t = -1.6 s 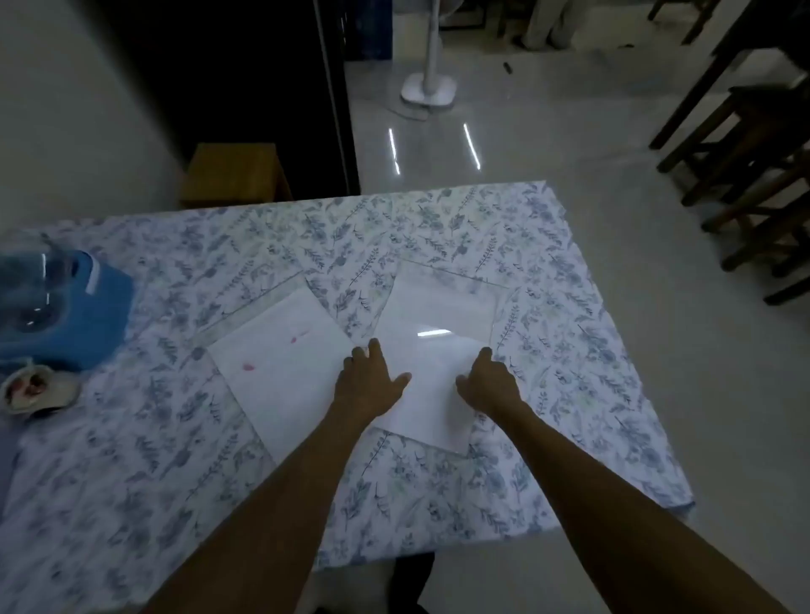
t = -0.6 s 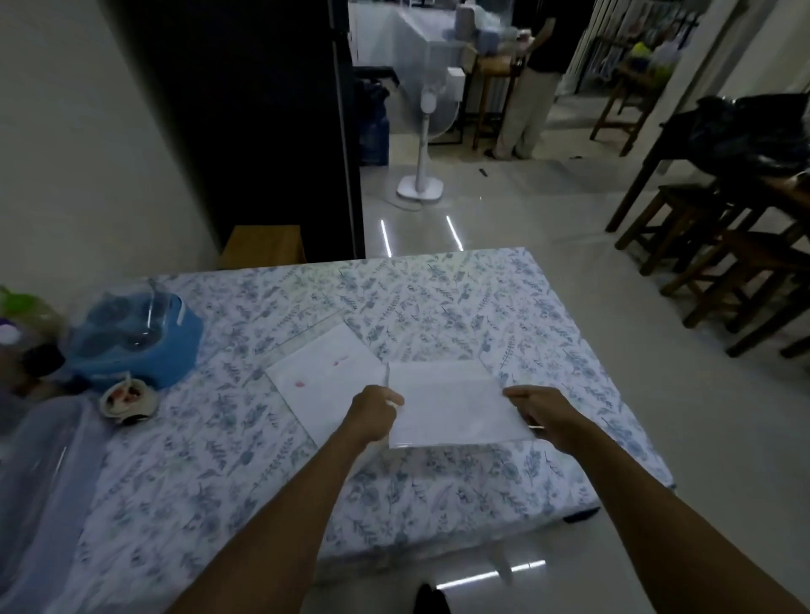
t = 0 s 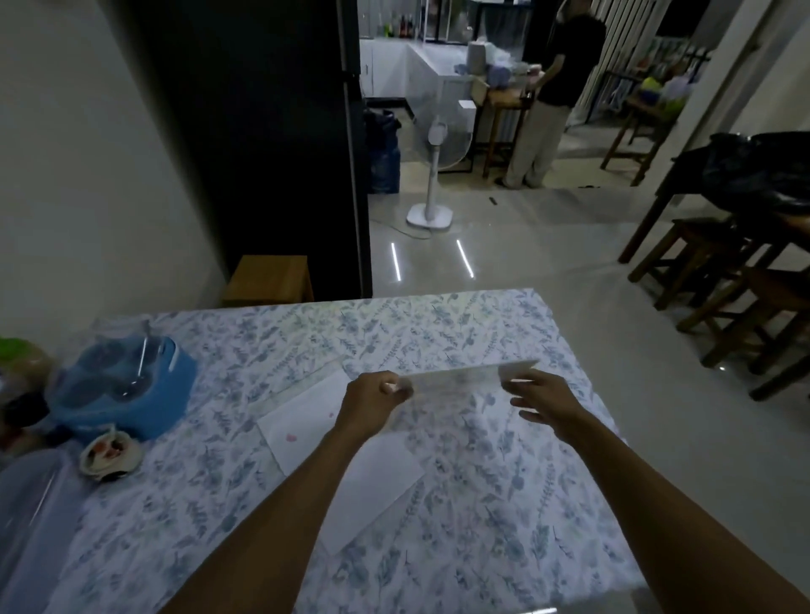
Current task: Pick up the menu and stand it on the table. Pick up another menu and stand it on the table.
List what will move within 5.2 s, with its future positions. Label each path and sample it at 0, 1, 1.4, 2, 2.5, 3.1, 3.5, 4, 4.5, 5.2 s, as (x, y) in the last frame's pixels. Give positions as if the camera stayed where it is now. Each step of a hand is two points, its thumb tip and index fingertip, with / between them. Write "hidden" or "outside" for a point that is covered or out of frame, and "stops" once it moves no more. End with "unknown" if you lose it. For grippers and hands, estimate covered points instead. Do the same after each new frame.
Thai food menu in acrylic stand: (461, 382) (439, 345) (439, 343) (438, 344) (446, 342) stops
Chinese food menu in acrylic stand: (339, 453) (339, 453) (339, 453) (339, 453) (339, 453) (314, 458) (299, 466) (297, 469) (292, 459) (287, 458)
left hand: (411, 387)/(396, 400) (401, 333)/(391, 337) (399, 331)/(389, 335) (391, 351)/(378, 346) (337, 423)/(326, 418) (294, 519)/(279, 518) (266, 523)/(250, 518) (254, 519)/(243, 511) (217, 511)/(239, 492) (215, 473)/(223, 456)
right hand: (505, 383)/(504, 380) (480, 368)/(484, 367) (477, 364)/(482, 368) (469, 383)/(494, 376) (408, 431)/(435, 423) (365, 490)/(398, 468) (326, 540)/(356, 516) (341, 515)/(366, 505) (375, 502)/(369, 481) (372, 446)/(371, 431)

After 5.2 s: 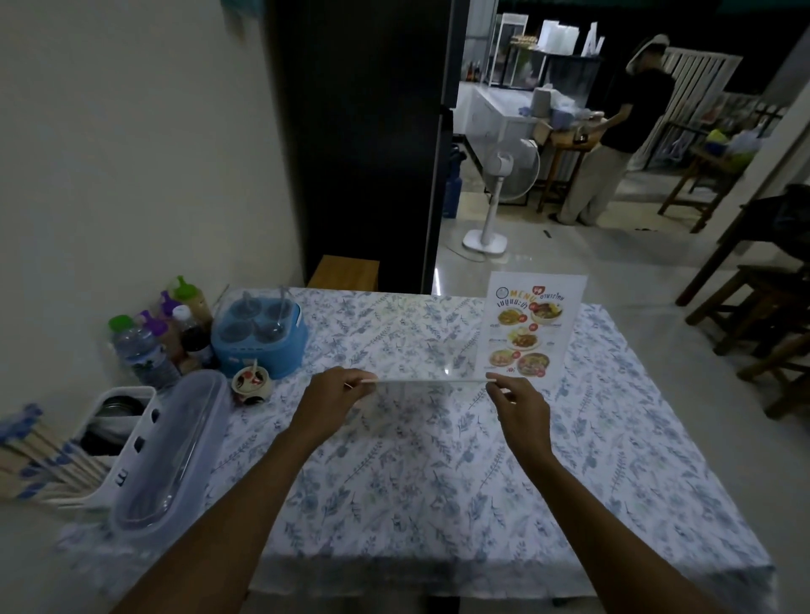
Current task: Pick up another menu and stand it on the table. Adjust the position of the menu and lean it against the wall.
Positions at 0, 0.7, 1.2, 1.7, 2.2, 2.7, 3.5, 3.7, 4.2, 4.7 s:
Chinese food menu in acrylic stand: (428, 381) (420, 355) (415, 335) (413, 329) stops
left hand: (372, 385)/(373, 377) (372, 327)/(372, 332) (374, 295)/(371, 304) (374, 292)/(369, 296) (373, 291)/(368, 295) (373, 292)/(369, 294) (373, 300)/(368, 305) (374, 301)/(369, 306) (375, 308)/(367, 319) (467, 340)/(450, 350)
right hand: (492, 385)/(489, 375) (477, 332)/(479, 333) (467, 297)/(466, 299) (464, 288)/(462, 290) (462, 287)/(462, 289) (461, 285)/(459, 289) (460, 288)/(458, 292) (462, 291)/(460, 294) (475, 307)/(476, 303) (531, 354)/(530, 352)

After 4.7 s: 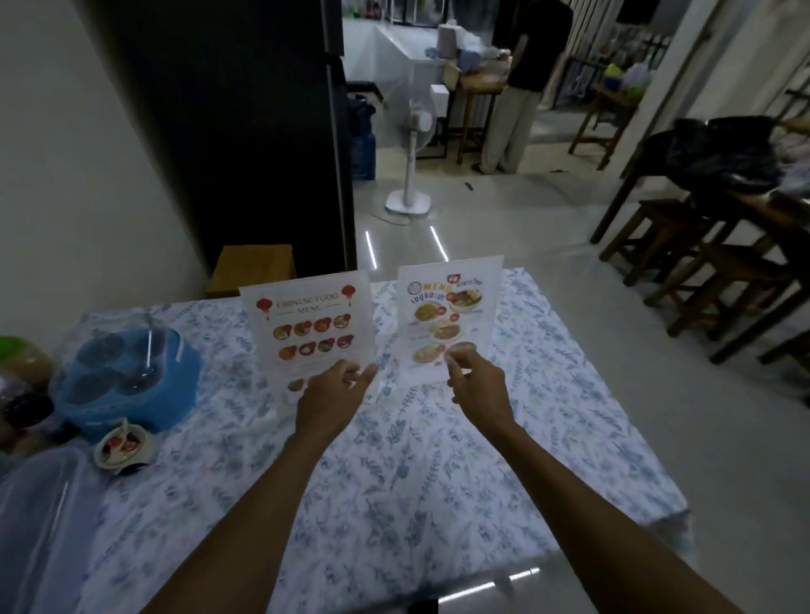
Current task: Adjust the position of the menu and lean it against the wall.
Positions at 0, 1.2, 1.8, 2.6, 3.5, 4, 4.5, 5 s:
Thai food menu in acrylic stand: (447, 322) (453, 305) (507, 250) (502, 232) stops
left hand: (375, 362)/(361, 370) (437, 344)/(420, 346) (489, 282)/(472, 283) (482, 270)/(469, 274) (499, 283)/(466, 265) (491, 300)/(458, 288) (355, 375)/(324, 366) (279, 388)/(251, 379)
right hand: (451, 360)/(450, 355) (488, 341)/(491, 343) (532, 284)/(536, 286) (525, 269)/(531, 271) (529, 282)/(540, 267) (504, 298)/(518, 276) (378, 378)/(392, 345) (351, 385)/(365, 374)

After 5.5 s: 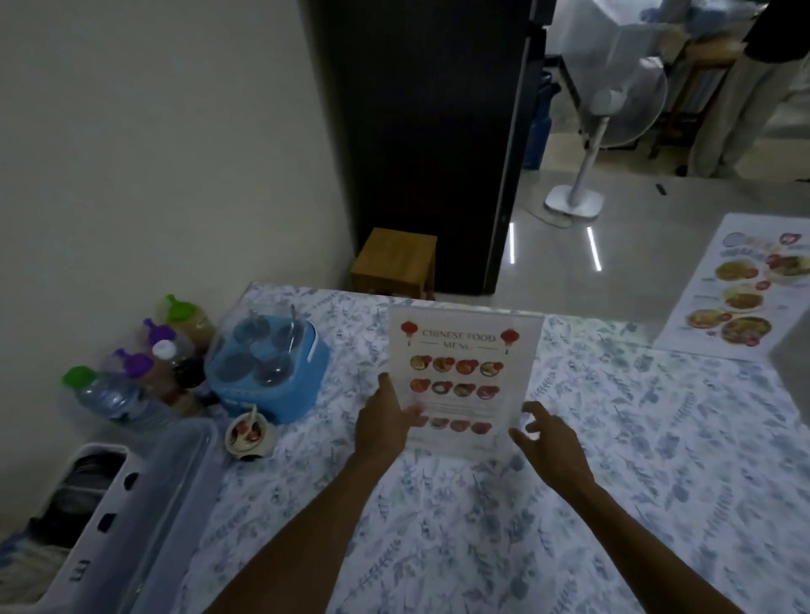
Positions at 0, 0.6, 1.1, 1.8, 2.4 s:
Chinese food menu in acrylic stand: (457, 384) (472, 325) (337, 229) (267, 241) (270, 240)
left hand: (422, 404)/(398, 382) (434, 338)/(417, 321) (302, 246)/(289, 229) (245, 261)/(228, 254) (239, 256)/(235, 262)
right hand: (510, 427)/(517, 407) (522, 376)/(518, 366) (373, 274)/(375, 269) (307, 262)/(302, 263) (307, 268)/(306, 267)

